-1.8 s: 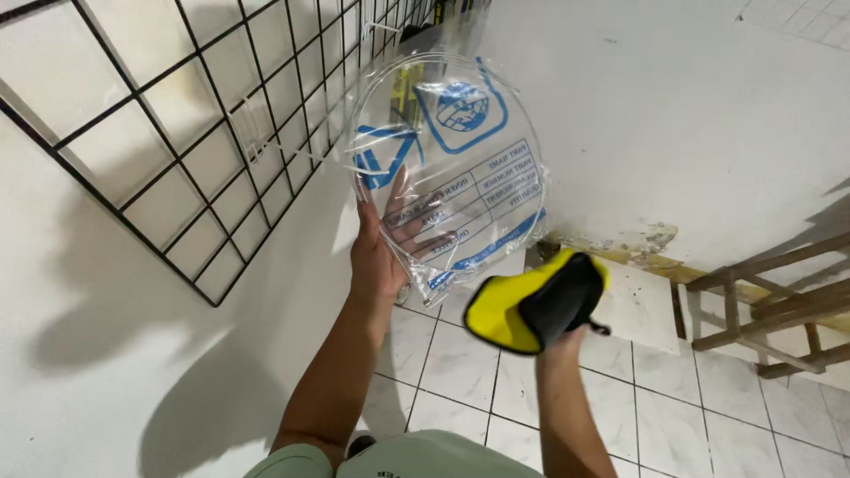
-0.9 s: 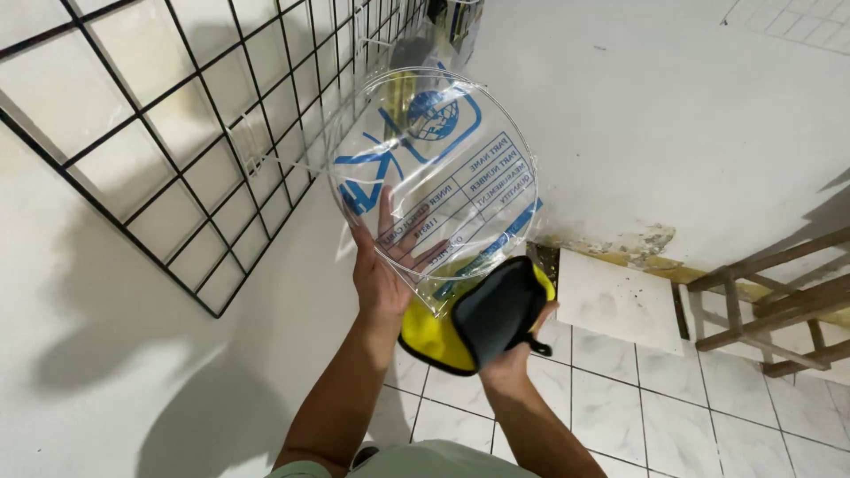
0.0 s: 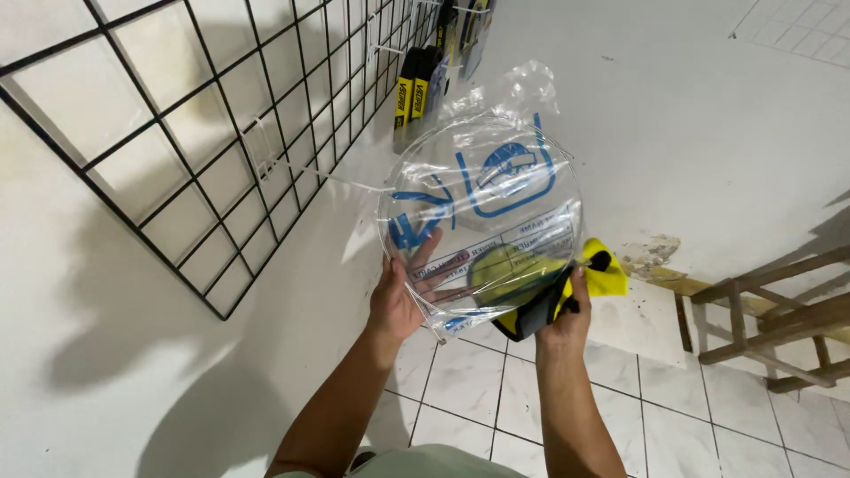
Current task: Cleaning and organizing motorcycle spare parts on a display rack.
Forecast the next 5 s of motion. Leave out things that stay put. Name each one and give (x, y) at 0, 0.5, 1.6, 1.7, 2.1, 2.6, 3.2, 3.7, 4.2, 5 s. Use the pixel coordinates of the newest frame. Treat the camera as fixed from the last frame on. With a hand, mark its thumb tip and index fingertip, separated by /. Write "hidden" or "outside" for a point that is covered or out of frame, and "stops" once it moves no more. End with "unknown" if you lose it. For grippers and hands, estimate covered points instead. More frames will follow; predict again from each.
clear bag with coiled clutch cable: (481, 212) (518, 250) (445, 258) (441, 259) (461, 264) (478, 330) (518, 264) (465, 320) (476, 325) (526, 263)
yellow and grey cleaning cloth: (547, 285) (586, 304) (519, 307) (519, 308) (538, 308) (574, 324) (467, 300) (554, 255) (585, 307) (638, 243)
left hand: (395, 262)/(388, 230) (406, 238)/(424, 207) (518, 329)/(507, 268) (519, 325)/(508, 268) (511, 343)/(496, 268) (426, 246)/(464, 231) (449, 259)/(469, 230) (397, 279)/(442, 247) (426, 250)/(460, 228) (479, 199)/(511, 177)
right hand: (581, 269)/(574, 266) (608, 290)/(604, 289) (501, 287)/(506, 294) (507, 287)/(509, 294) (535, 280)/(540, 276) (582, 298)/(576, 291) (421, 319)/(445, 270) (547, 239)/(585, 203) (592, 270)/(576, 272) (624, 208)/(624, 207)

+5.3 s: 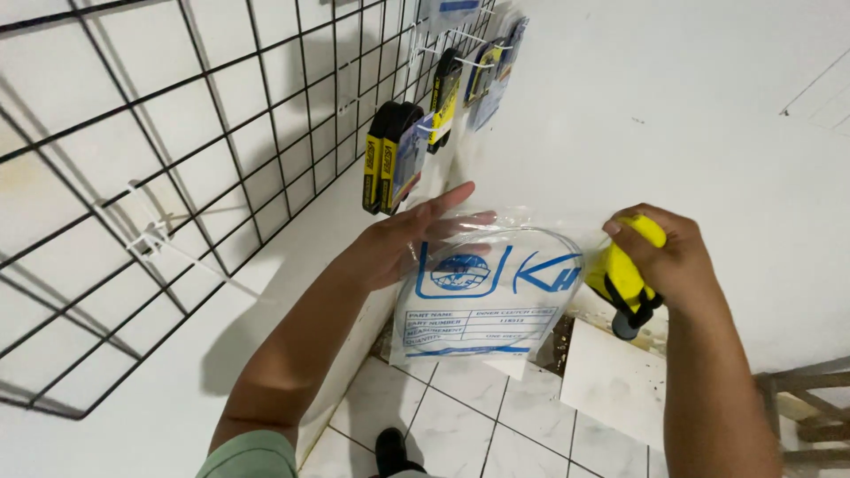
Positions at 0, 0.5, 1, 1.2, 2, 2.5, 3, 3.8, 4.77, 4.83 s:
clear bag with coiled clutch cable: (485, 289) (508, 206) (527, 94) (536, 57) outside outside outside outside outside outside
yellow and grey cleaning cloth: (627, 270) (642, 171) (643, 34) outside outside outside outside outside outside outside
left hand: (428, 210)/(472, 191) (463, 106)/(500, 88) outside outside outside outside outside outside outside outside
right hand: (612, 230)/(609, 230) (626, 132)/(628, 136) (623, 2)/(622, 3) outside outside outside outside outside outside outside

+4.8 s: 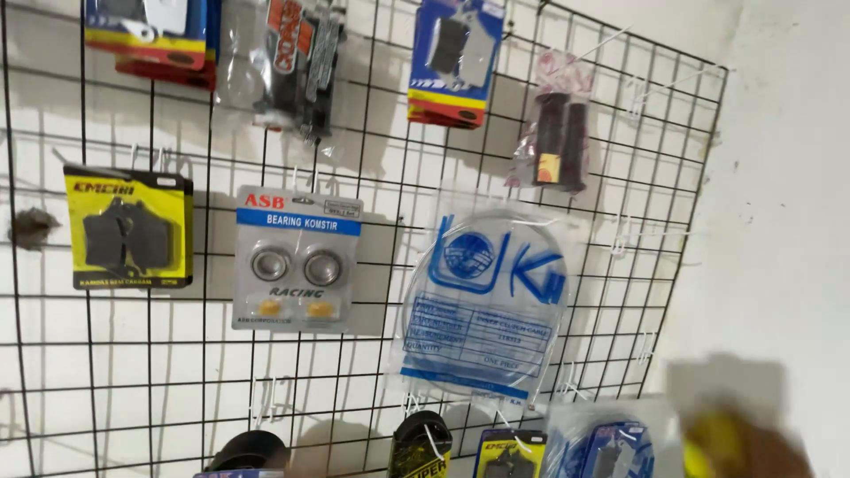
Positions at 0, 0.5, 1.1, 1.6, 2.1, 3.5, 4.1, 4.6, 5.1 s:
yellow and grey cleaning cloth: (711, 445) outside outside outside outside outside outside hidden hidden
VSuper scooter belt in yellow sleeve: (421, 446) (421, 446) (421, 446) (421, 446) (421, 446) outside outside outside outside
right hand: (704, 403)/(729, 410) outside outside outside/(676, 463) outside outside outside unknown

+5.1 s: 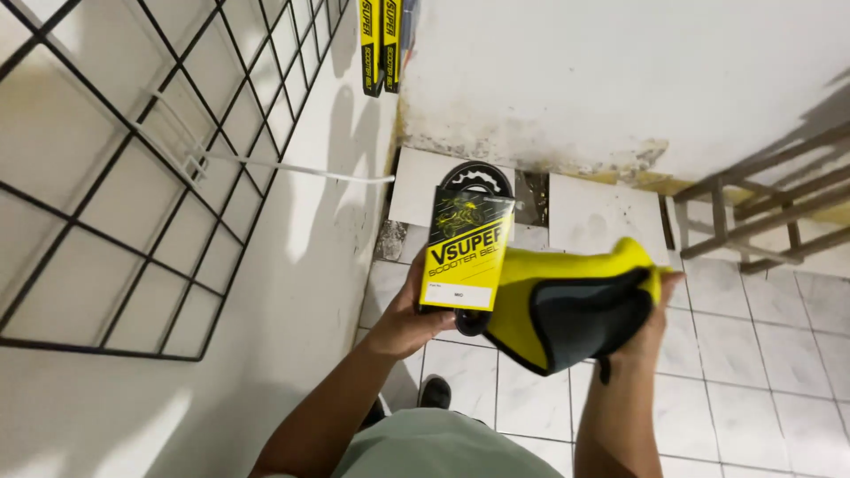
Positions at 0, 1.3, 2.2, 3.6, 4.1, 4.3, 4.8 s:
yellow and grey cleaning cloth: (574, 308) (499, 255) (476, 281) (461, 243) (462, 249) (487, 219) (481, 218)
VSuper scooter belt in yellow sleeve: (466, 248) (477, 231) (453, 215) (452, 196) (452, 197) (467, 214) (471, 207)
left hand: (453, 319)/(438, 240) (471, 318)/(455, 240) (448, 300)/(433, 224) (440, 280)/(425, 205) (442, 286)/(427, 208) (454, 296)/(439, 220) (455, 289)/(441, 210)
right hand: (679, 284)/(631, 268) (487, 292)/(493, 258) (483, 289)/(465, 268) (459, 271)/(437, 249) (458, 277)/(435, 253) (480, 257)/(457, 224) (477, 247)/(449, 226)

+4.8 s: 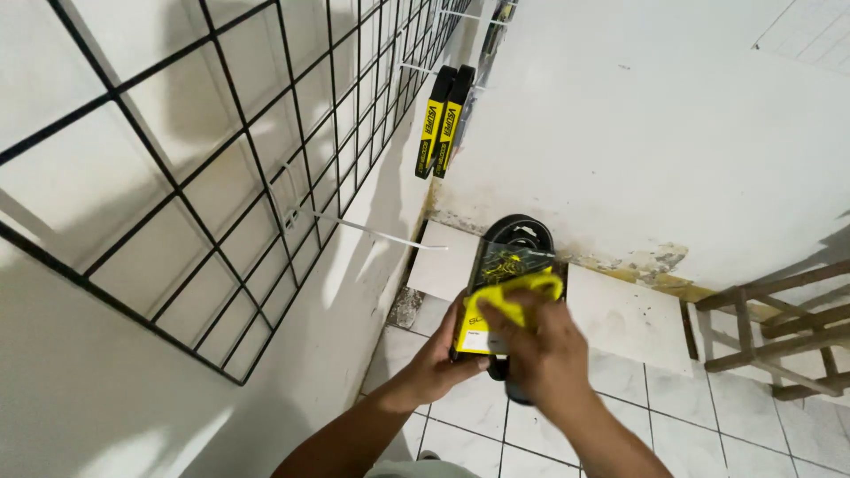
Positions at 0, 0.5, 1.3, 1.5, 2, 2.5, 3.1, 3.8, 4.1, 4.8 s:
yellow and grey cleaning cloth: (515, 300) (505, 321) (491, 342) (497, 344) (511, 340) (522, 343) (562, 296) (557, 294) (548, 293) (498, 334)
VSuper scooter belt in yellow sleeve: (509, 289) (507, 284) (498, 282) (499, 283) (487, 287) (476, 285) (498, 312) (501, 316) (510, 325) (508, 292)
left hand: (484, 365)/(477, 287) (481, 369)/(473, 294) (477, 371)/(465, 286) (479, 375)/(469, 289) (468, 374)/(456, 287) (469, 361)/(454, 284) (475, 379)/(473, 302) (483, 377)/(472, 305) (490, 383)/(483, 313) (483, 372)/(478, 295)
right hand: (509, 327)/(486, 304) (495, 345)/(478, 319) (491, 371)/(467, 342) (498, 376)/(472, 344) (505, 369)/(482, 343) (517, 366)/(497, 342) (557, 306)/(544, 287) (538, 313)/(528, 289) (534, 322)/(520, 293) (492, 356)/(474, 333)

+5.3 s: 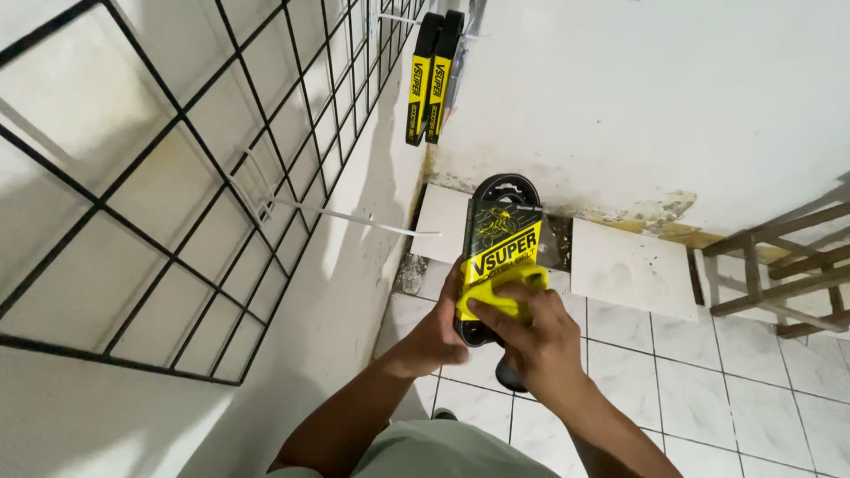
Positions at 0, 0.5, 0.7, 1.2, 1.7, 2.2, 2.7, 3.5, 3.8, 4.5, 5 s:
yellow and grey cleaning cloth: (502, 292) (504, 300) (521, 288) (505, 320) (559, 303) (503, 324) (533, 271) (489, 303) (501, 308) (468, 316) (474, 304)
VSuper scooter belt in yellow sleeve: (501, 252) (482, 247) (483, 251) (462, 247) (508, 288) (479, 252) (491, 283) (476, 269) (489, 293) (459, 263) (469, 265)
left hand: (465, 355)/(473, 253) (418, 291)/(456, 247) (450, 299)/(454, 247) (452, 298)/(443, 244) (479, 327)/(484, 274) (463, 287)/(449, 239) (470, 307)/(467, 259) (452, 291)/(461, 252) (475, 313)/(483, 271) (428, 272)/(465, 265) (437, 277)/(460, 261)
right hand: (496, 334)/(473, 308) (503, 328)/(478, 308) (520, 315)/(493, 293) (508, 328)/(495, 309) (561, 278)/(566, 253) (501, 320)/(494, 301) (527, 287)/(520, 262) (489, 323)/(480, 303) (501, 316)/(494, 298) (464, 330)/(454, 313) (458, 323)/(443, 307)

